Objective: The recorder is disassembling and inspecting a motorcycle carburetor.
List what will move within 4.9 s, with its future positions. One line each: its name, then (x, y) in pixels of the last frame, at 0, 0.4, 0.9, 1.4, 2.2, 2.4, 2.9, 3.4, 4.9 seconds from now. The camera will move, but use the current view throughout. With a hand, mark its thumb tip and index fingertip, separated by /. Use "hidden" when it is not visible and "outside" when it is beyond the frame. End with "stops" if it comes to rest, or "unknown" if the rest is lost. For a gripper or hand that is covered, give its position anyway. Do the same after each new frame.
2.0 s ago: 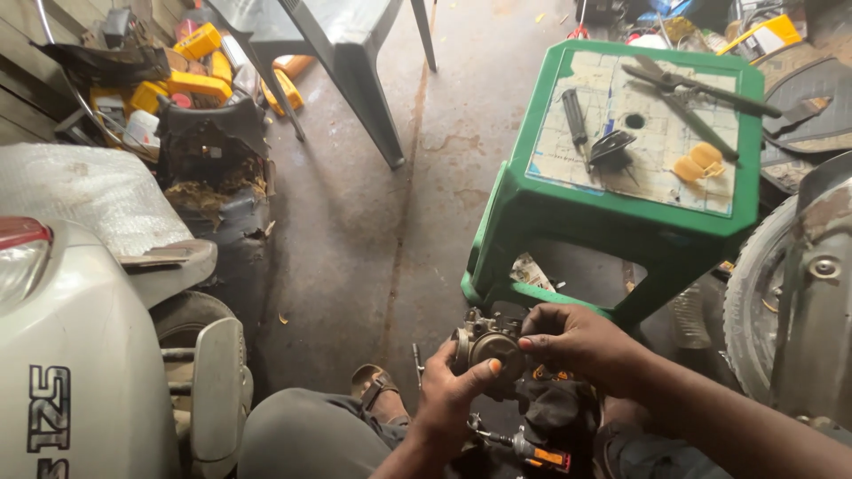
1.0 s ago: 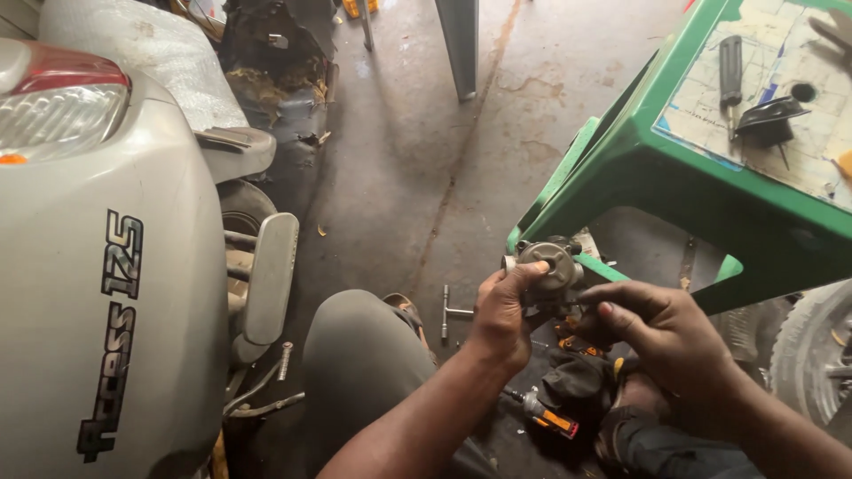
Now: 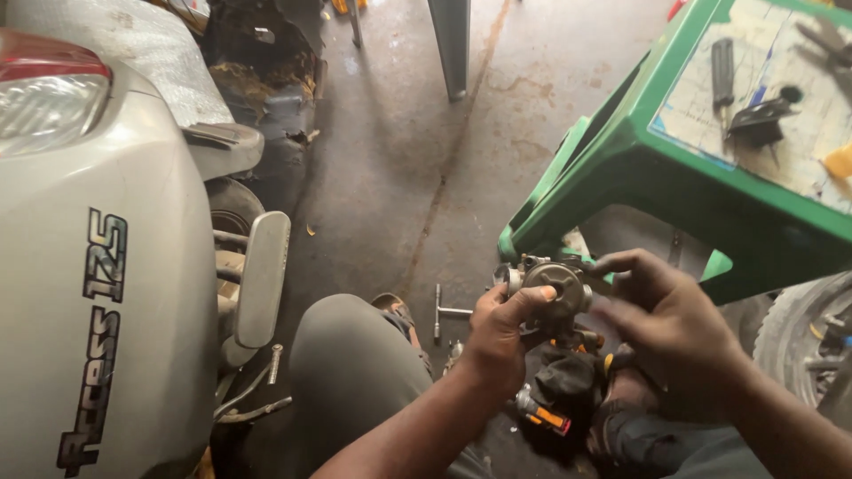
metal carburetor with round cap: (550, 291) (543, 303) (532, 292) (514, 286) (527, 276) (529, 276) (520, 281) (511, 285) (505, 300)
left hand: (544, 291)/(561, 281) (537, 303)/(550, 295) (525, 296)/(539, 286) (508, 279)/(521, 268) (516, 274)/(527, 266) (520, 277)/(529, 269) (511, 280)/(531, 272) (497, 285)/(521, 276) (504, 301)/(510, 290)
right hand: (596, 306)/(587, 277) (549, 342)/(536, 269) (631, 305)/(617, 287) (583, 302)/(582, 301) (547, 327)/(545, 301) (529, 318)/(529, 303) (515, 322)/(513, 308) (508, 348)/(501, 313) (692, 115)/(728, 102)

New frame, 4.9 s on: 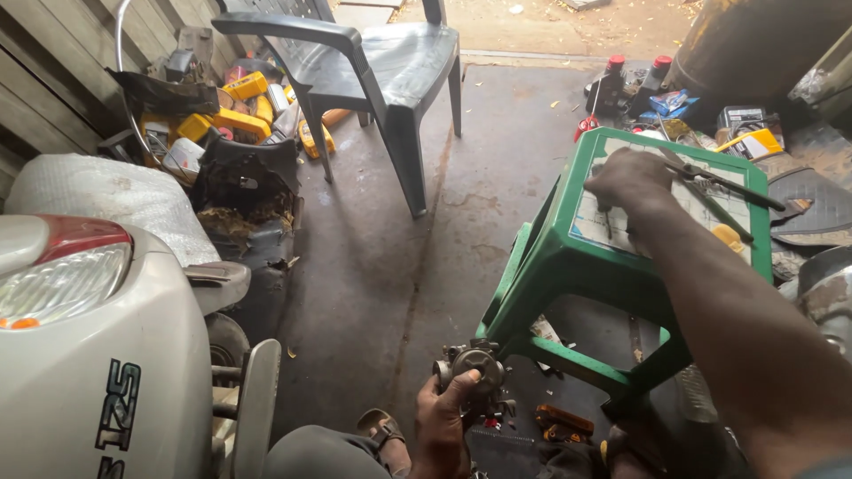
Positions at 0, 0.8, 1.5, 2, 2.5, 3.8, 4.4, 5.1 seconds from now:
metal carburetor with round cap: (474, 371) (493, 379) (480, 376) (447, 364) (436, 360) (446, 372) stops
black-handled screwdriver: hidden (555, 332) (540, 352) (524, 367) (518, 372) (527, 370) (525, 374) (527, 381)
left hand: (472, 372)/(478, 361) (484, 377)/(498, 376) (476, 376)/(486, 372) (466, 378)/(439, 348) (462, 385)/(423, 345) (470, 387)/(439, 360) (468, 387)/(439, 361) (467, 383)/(434, 354)
right hand: (598, 187)/(622, 173) (572, 342)/(582, 300) (546, 368)/(559, 327) (535, 394)/(549, 374) (531, 393)/(538, 375) (539, 389)/(560, 370) (540, 404)/(549, 372) (534, 402)/(541, 379)

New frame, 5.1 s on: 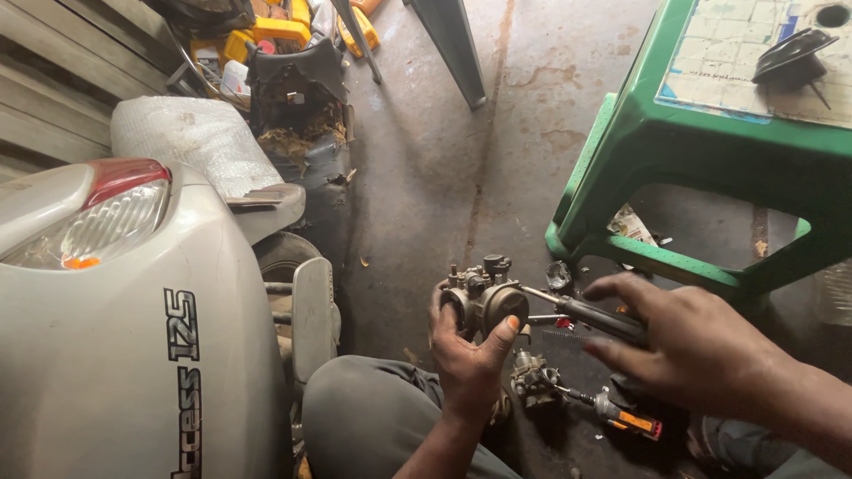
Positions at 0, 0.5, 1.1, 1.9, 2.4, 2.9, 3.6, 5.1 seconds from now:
metal carburetor with round cap: (487, 299) (487, 296) (487, 297) (489, 296) (484, 293) (496, 296) (507, 303) (510, 301)
black-handled screwdriver: (588, 314) (586, 313) (589, 311) (589, 306) (585, 305) (591, 288) (570, 314) (555, 309)
left hand: (514, 317)/(480, 286) (516, 316)/(481, 288) (518, 319)/(479, 286) (523, 320)/(482, 287) (519, 317)/(485, 289) (527, 325)/(487, 288) (495, 297)/(515, 289) (506, 292)/(520, 298)
right hand: (598, 337)/(609, 311) (607, 342)/(617, 309) (613, 352)/(611, 299) (606, 313)/(614, 317) (609, 314)/(615, 320) (606, 305)/(597, 295) (602, 327)/(603, 281) (577, 322)/(573, 289)

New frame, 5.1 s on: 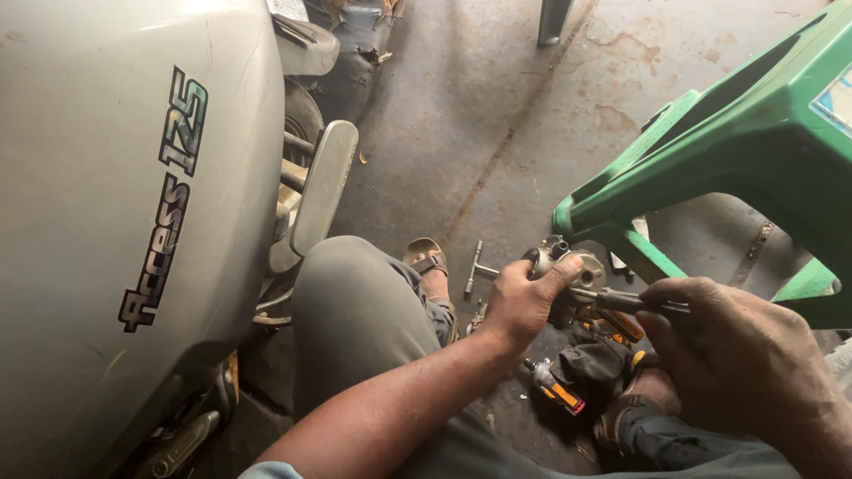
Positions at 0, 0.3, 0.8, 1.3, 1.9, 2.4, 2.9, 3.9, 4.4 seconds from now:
metal carburetor with round cap: (567, 273) (559, 274) (555, 273) (553, 270) (550, 266) stops
black-handled screwdriver: (628, 301) (627, 311) (625, 312) (625, 312) (616, 311) (611, 313) (620, 316) (608, 318) (594, 318)
left hand: (574, 262)/(573, 274) (575, 268)/(569, 273) (573, 271)/(561, 274) (571, 266)/(562, 270) (569, 264)/(557, 261) (571, 264)/(555, 261) (570, 267)/(548, 255) (571, 264)/(547, 254) (566, 264)/(555, 258)
right hand: (649, 322)/(659, 289) (651, 337)/(656, 304) (640, 332)/(654, 304) (639, 336)/(661, 300) (626, 335)/(637, 305) (629, 330)/(652, 314) (632, 344)/(650, 305) (622, 353)/(638, 325) (611, 345)/(626, 337)

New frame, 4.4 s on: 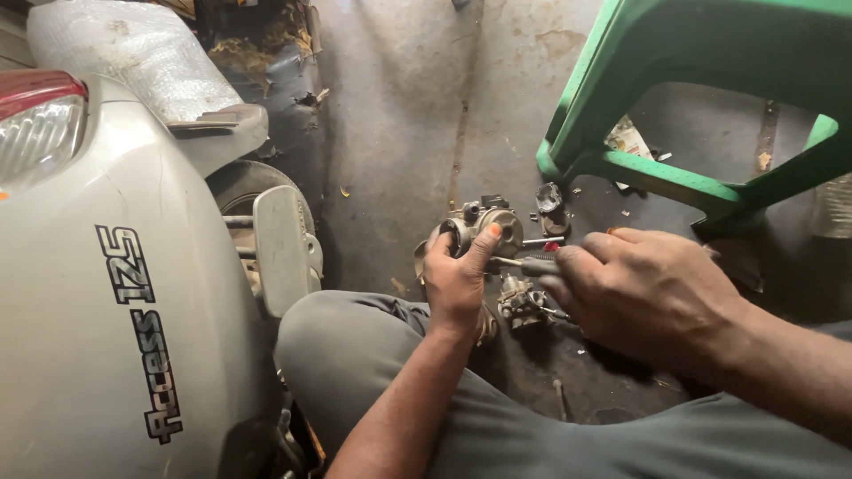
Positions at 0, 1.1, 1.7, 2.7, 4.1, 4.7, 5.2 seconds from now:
black-handled screwdriver: (539, 267) (550, 275) (553, 278) (555, 277) (558, 289) (557, 289) (551, 291)
left hand: (495, 227)/(490, 224) (504, 235)/(489, 234) (506, 235)/(480, 237) (508, 238)/(480, 245) (513, 244)/(485, 250) stops
right hand: (563, 287)/(577, 273) (567, 298)/(582, 268) (571, 302)/(571, 262) (567, 299)/(569, 250) (568, 308)/(573, 278) (566, 308)/(564, 281) (551, 297)/(545, 282)

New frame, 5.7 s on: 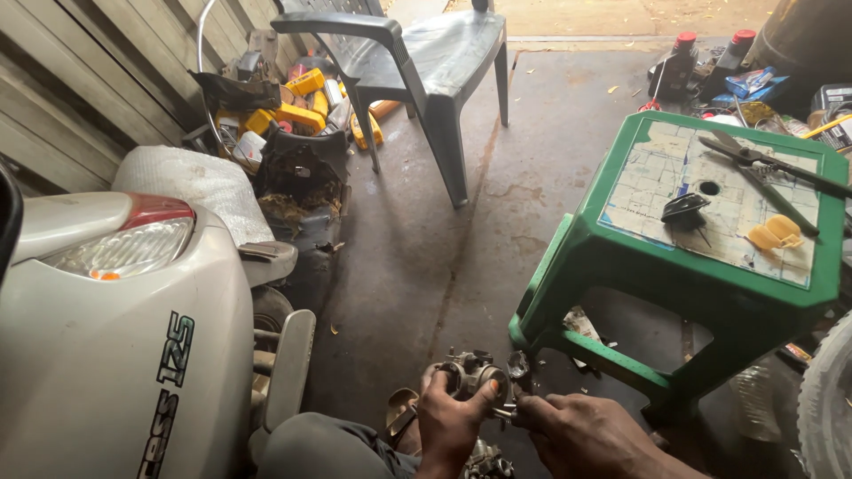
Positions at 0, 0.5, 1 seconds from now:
metal carburetor with round cap: (473, 379) (464, 450) outside
black-handled screwdriver: (522, 418) (544, 450) outside
left hand: (500, 379)/(473, 383) (449, 449)/(435, 430) outside/(452, 477)
right hand: (540, 440)/(515, 400) (553, 462)/(528, 432) outside/(498, 473)

